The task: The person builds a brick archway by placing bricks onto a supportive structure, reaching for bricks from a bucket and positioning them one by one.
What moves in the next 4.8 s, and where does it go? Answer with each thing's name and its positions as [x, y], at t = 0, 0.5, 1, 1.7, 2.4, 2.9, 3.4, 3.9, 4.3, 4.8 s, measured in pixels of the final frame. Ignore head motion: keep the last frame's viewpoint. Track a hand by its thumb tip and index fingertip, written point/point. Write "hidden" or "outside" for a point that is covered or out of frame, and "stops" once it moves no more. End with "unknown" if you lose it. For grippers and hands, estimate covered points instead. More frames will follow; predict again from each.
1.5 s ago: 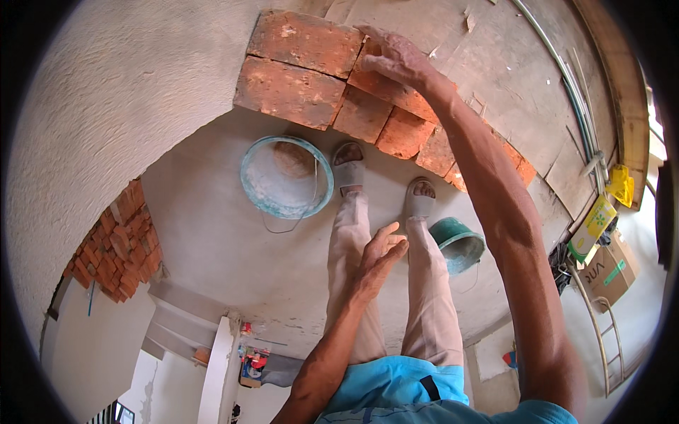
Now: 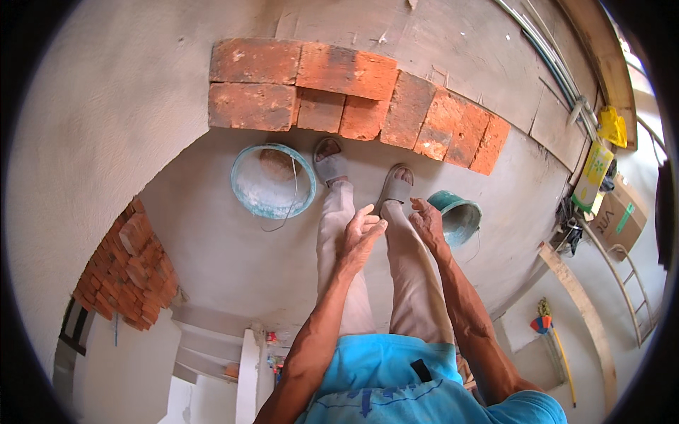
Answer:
left hand: [386, 224]/[370, 206] [353, 124]/[354, 65] [342, 110]/[355, 48] [339, 101]/[358, 55] [339, 104]/[360, 59] [334, 149]/[313, 145] [295, 126]/[310, 117] [298, 132]/[311, 123] [297, 129]/[312, 120] [285, 124]/[302, 113]
right hand: [414, 218]/[414, 199] [439, 220]/[445, 196] [411, 98]/[426, 73] stops

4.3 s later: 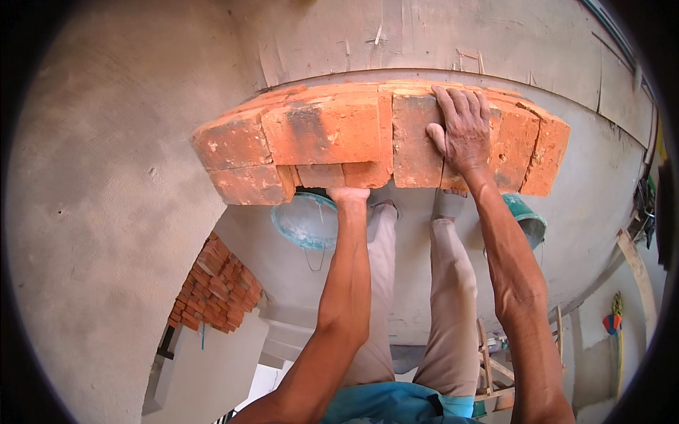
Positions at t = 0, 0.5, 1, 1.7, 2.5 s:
left hand: [319, 171]/[337, 152] [307, 168]/[325, 148] [304, 167]/[321, 147] [369, 154]/[397, 140] [450, 181]/[460, 173]
right hand: [434, 126]/[439, 90] [432, 124]/[437, 87] [434, 122]/[439, 86] [458, 250]/[459, 228] [493, 185]/[485, 174]

